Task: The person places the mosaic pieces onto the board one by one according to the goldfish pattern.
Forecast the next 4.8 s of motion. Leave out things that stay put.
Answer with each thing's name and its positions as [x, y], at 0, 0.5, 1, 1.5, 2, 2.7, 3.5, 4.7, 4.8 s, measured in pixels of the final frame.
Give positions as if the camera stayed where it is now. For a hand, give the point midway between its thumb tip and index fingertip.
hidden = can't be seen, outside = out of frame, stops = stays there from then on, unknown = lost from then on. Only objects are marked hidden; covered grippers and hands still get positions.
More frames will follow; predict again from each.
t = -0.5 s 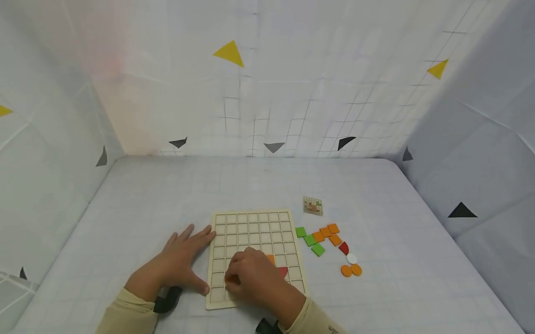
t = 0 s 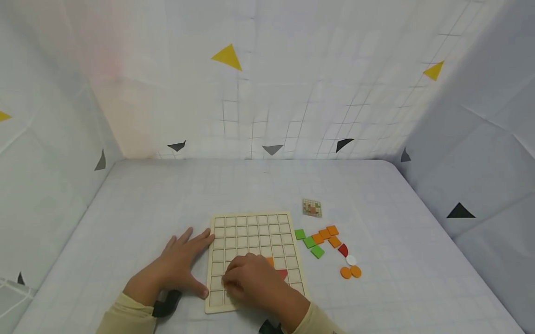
orange round mosaic piece: [355, 272] [355, 272] [356, 272] [356, 271] [355, 271] [338, 262] [274, 243] [231, 261] [227, 264]
right hand: [230, 286] [262, 276] [330, 264] [359, 271] [357, 270] [338, 263] [291, 250] [237, 264] [231, 268]

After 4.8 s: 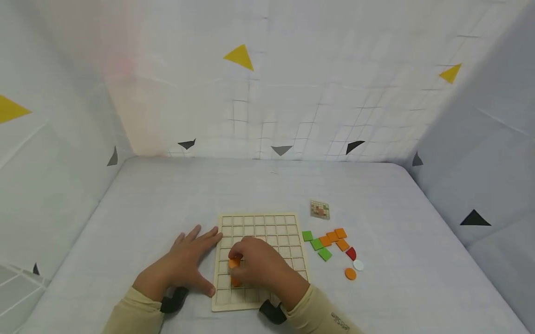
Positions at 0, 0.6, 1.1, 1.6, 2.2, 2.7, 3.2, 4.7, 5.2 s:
orange round mosaic piece: [350, 274] [350, 274] [350, 274] [350, 274] [351, 273] [352, 273] [348, 274] [264, 247] [235, 238]
right hand: [238, 267] [227, 270] [232, 267] [281, 243] [345, 253] [351, 269] [347, 277] [265, 248] [236, 239]

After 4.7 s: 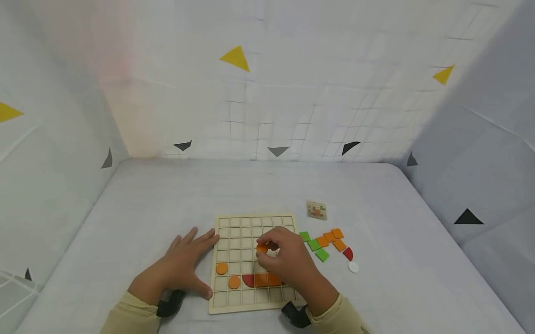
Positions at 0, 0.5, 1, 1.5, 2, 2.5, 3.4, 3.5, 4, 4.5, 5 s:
orange round mosaic piece: [262, 249] [233, 241] [224, 241] stops
white round eye piece: [354, 266] [354, 266] [354, 266] [354, 266] [354, 266] hidden hidden hidden [349, 260] [342, 261] [316, 255]
right hand: [263, 250] [234, 241] [225, 242] [223, 242] [260, 234] [328, 242] [353, 261] [354, 264] [352, 267] [348, 261] [321, 257]

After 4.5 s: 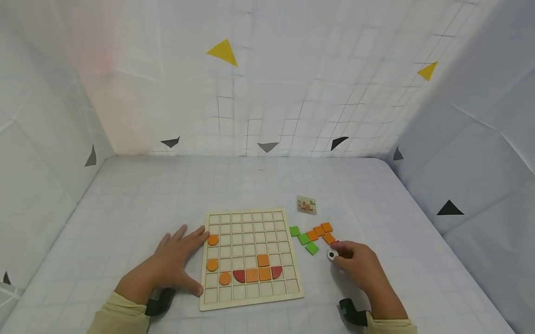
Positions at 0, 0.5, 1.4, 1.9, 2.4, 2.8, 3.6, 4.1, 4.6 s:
white round eye piece: [332, 254] [306, 249] [238, 262] stops
right hand: [338, 254] [311, 251] [243, 264] [239, 266] [238, 260] [268, 242] [326, 237] [332, 241] [329, 240]

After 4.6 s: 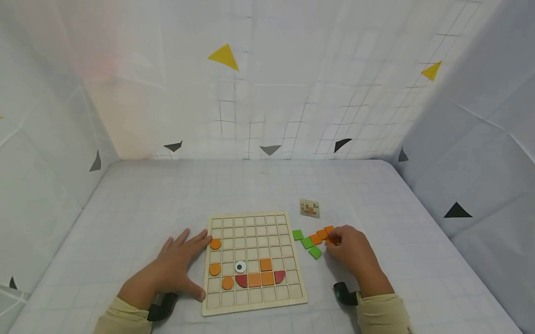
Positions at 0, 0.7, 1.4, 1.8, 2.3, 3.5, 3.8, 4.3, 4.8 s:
orange square mosaic piece: [331, 240] [294, 240] [268, 254] [254, 265] stops
right hand: [333, 244] [297, 242] [269, 257] [256, 266] [256, 268] [319, 232] [321, 242] [330, 244] [343, 251]

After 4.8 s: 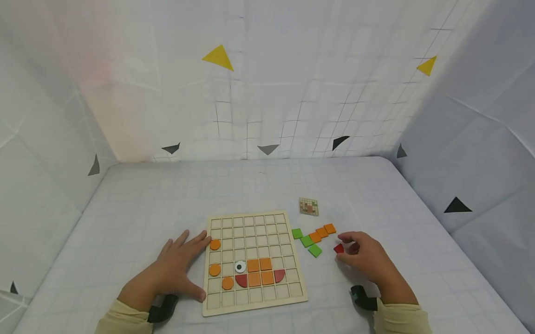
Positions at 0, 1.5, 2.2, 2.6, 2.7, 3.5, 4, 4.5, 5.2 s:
red quarter-circle mosaic piece: [339, 249] [333, 248] [332, 248] [328, 245] [326, 244] [262, 234] [241, 238] [238, 242] [238, 243]
right hand: [342, 248] [334, 249] [332, 250] [328, 249] [325, 248] [261, 238] [241, 245] [239, 250] [239, 244]

